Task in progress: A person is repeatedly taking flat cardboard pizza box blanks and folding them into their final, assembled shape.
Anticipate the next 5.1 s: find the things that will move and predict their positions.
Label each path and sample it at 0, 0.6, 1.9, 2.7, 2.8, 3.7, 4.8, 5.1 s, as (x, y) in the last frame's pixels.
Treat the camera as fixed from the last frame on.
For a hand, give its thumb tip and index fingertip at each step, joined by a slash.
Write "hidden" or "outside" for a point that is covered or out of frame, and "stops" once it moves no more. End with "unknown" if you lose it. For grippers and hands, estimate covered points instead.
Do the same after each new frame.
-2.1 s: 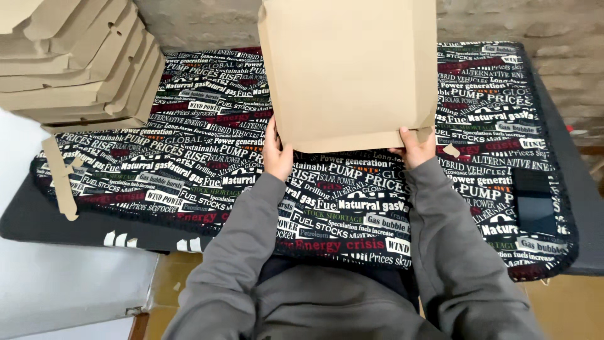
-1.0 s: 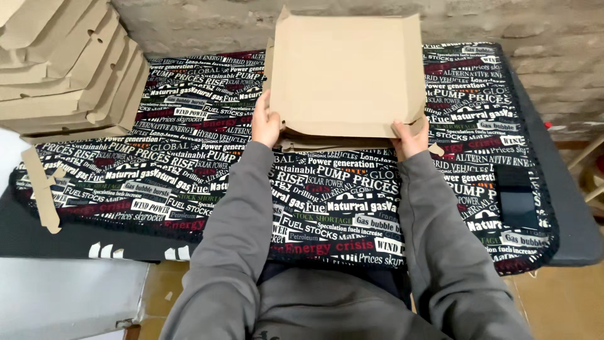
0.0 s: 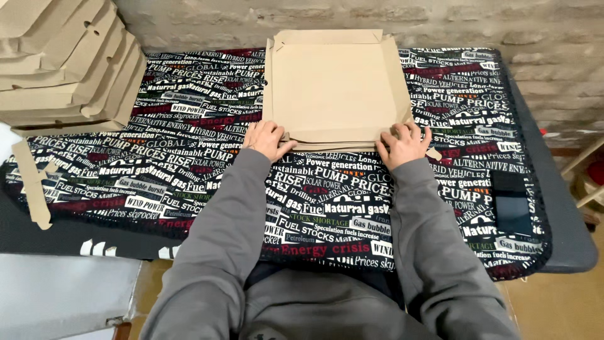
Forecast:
brown cardboard pizza box lid: (19, 9) (19, 9) outside outside outside (318, 186) (155, 187) (154, 186)
left hand: (296, 143)/(280, 137) (287, 155)/(279, 135) outside outside outside (257, 246)/(257, 224) (142, 249)/(137, 243) (227, 262)/(222, 246)
right hand: (378, 140)/(383, 135) (320, 111)/(326, 85) (302, 105)/(314, 81) (305, 104)/(317, 83) (310, 103)/(320, 83) (389, 137)/(384, 122) (387, 163)/(387, 135) (387, 151)/(388, 143)

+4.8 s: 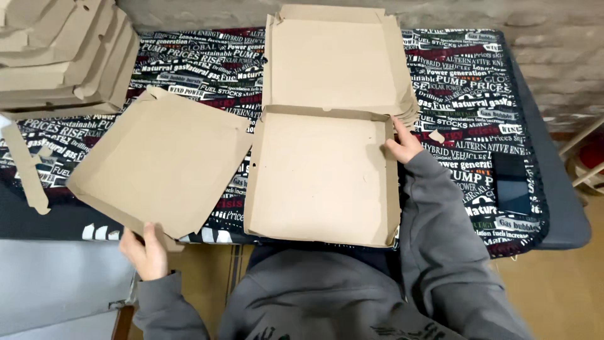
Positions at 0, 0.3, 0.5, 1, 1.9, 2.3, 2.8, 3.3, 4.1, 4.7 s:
cardboard pizza box base with vent holes: (322, 177) (319, 182) (322, 186) (322, 189) (319, 193) (318, 193) (321, 194) (326, 198) (305, 193) (319, 189)
left hand: (148, 226)/(142, 220) (233, 237)/(228, 222) (249, 242)/(245, 237) (255, 244)/(250, 242) (246, 139)/(250, 131) (272, 126)/(272, 118) (262, 125)/(266, 120) (266, 144)/(265, 131) (254, 123)/(246, 121) (265, 149)/(248, 140)
right hand: (388, 141)/(389, 113) (388, 129)/(389, 122) (390, 132)/(386, 129) (384, 138)/(386, 138) (385, 139)/(379, 134) (385, 135)/(379, 130) (394, 139)/(389, 120) (387, 131)/(385, 122) (380, 133)/(378, 129) (389, 126)/(386, 117)

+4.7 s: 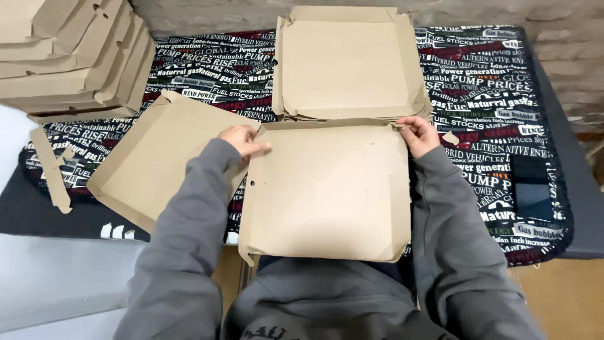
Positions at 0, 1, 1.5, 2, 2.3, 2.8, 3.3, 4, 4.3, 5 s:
cardboard pizza box base with vent holes: (327, 191) (301, 111) (337, 60) (344, 72) (345, 74) (349, 74) (347, 75) (347, 74) (346, 67) (342, 65)
left hand: (273, 150)/(257, 141) (237, 146)/(231, 130) (266, 81)/(250, 61) (325, 131)/(327, 127) (326, 138)/(331, 132) (341, 143)/(344, 136) (344, 140)/(346, 135) (342, 135)/(343, 131) (337, 112)/(339, 108) (234, 209)/(218, 183)
right hand: (400, 127)/(397, 117) (401, 123)/(387, 125) (412, 115)/(416, 109) (412, 115)/(410, 112) (409, 124)/(407, 117) (413, 126)/(417, 119) (418, 123)/(423, 122) (425, 118)/(431, 111) (418, 115)/(435, 101) (398, 124)/(402, 118)

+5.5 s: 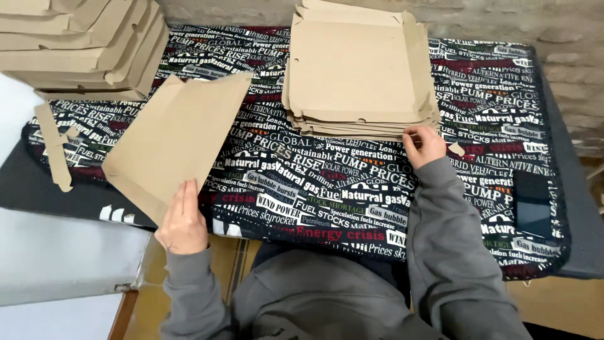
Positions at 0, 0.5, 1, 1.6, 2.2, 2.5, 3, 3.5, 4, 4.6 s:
brown cardboard pizza box lid: (179, 144) (326, 43) (347, 63) stops
brown cardboard pizza box lid with specks: (47, 8) (47, 8) (47, 8) (47, 8) (47, 8) outside outside (318, 120) (353, 154) (211, 131)
left hand: (187, 194)/(193, 179) (299, 115)/(305, 106) (322, 125)/(318, 103) (94, 5)/outside (62, 5)/outside (60, 0)/outside outside (262, 169)/(269, 159) (295, 220)/(304, 197) (174, 214)/(178, 204)
right hand: (405, 135)/(406, 130) (404, 136)/(404, 131) (395, 142)/(396, 135) (400, 140)/(405, 129) (353, 123)/(357, 97) (353, 122)/(361, 99) (354, 121)/(365, 98) (405, 128)/(397, 115) (437, 119)/(411, 111) (395, 154)/(396, 128)

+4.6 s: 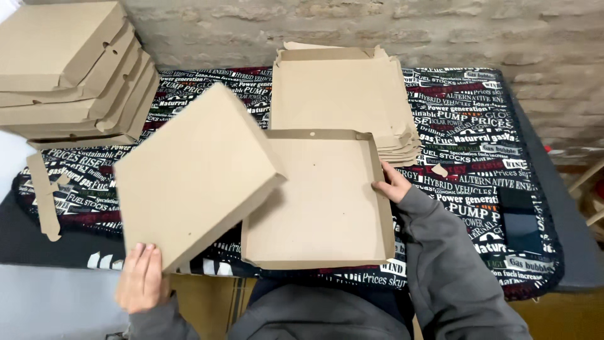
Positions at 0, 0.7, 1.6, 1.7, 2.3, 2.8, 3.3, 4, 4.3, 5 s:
brown cardboard pizza box lid with specks: (193, 175) (175, 180) stops
cardboard pizza box base with vent holes: (318, 200) (313, 241) (319, 218) (319, 217) (317, 219) (312, 219) (306, 238) (358, 205) (350, 191) (345, 208)
left hand: (152, 263)/(158, 251) (162, 198)/(152, 177) (279, 68)/(280, 66) (280, 67)/(278, 65) (279, 62)/(275, 62) (273, 90)/(258, 85) (257, 95)/(253, 89) (265, 238)/(258, 219) (269, 249)/(259, 222) (266, 250)/(256, 223)
right hand: (373, 182)/(372, 157) (371, 202)/(365, 199) (363, 189)/(377, 195) (363, 189)/(378, 195) (365, 192)/(372, 197) (364, 191)/(372, 197) (366, 193)/(373, 194) (427, 159)/(423, 146) (423, 157)/(420, 146) (417, 162)/(418, 158)

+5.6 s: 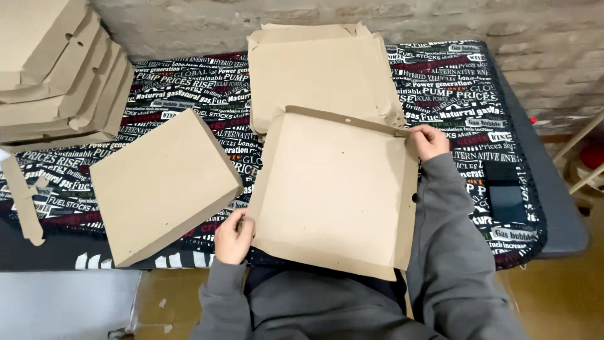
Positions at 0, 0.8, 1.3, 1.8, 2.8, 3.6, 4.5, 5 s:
brown cardboard pizza box lid with specks: (163, 184) (163, 184) (163, 184) (163, 184) (68, 149) (312, 139) (300, 126) (281, 107)
cardboard pizza box base with vent holes: (333, 191) (325, 192) (307, 89) (309, 76) stops
left hand: (248, 219)/(253, 214) (232, 222)/(242, 220) (230, 130)/(235, 125) (268, 125)/(244, 111) (57, 233)/(36, 213) (234, 182)/(222, 170) (235, 187)/(238, 181) (233, 185)/(237, 179)
right hand: (413, 134)/(408, 130) (421, 124)/(419, 119) (411, 129)/(402, 116) (403, 130)/(401, 118) (392, 139)/(387, 130) (376, 147)/(374, 136) (380, 141)/(377, 125) (381, 141)/(372, 128)

